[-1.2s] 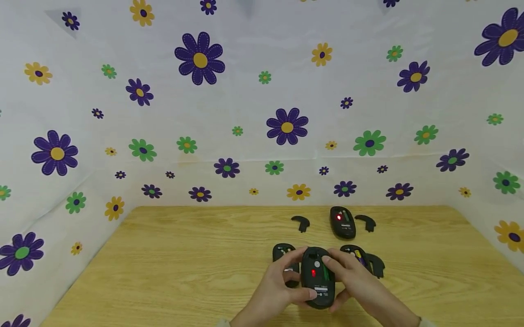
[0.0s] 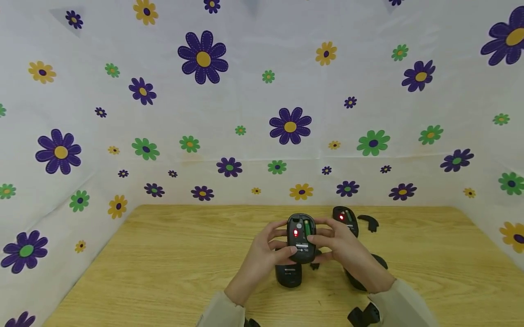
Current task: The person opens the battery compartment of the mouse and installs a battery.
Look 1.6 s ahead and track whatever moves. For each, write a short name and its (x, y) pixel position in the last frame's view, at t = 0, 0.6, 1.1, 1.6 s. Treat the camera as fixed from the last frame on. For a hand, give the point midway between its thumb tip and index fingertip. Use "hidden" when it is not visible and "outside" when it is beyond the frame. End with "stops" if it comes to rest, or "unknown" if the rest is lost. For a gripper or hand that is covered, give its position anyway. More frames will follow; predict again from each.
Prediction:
black wireless mouse with green battery: (301, 238) (292, 227) (288, 218) hidden
left hand: (294, 232) (285, 225) (281, 219) unknown
right hand: (310, 226) (301, 218) (298, 212) unknown

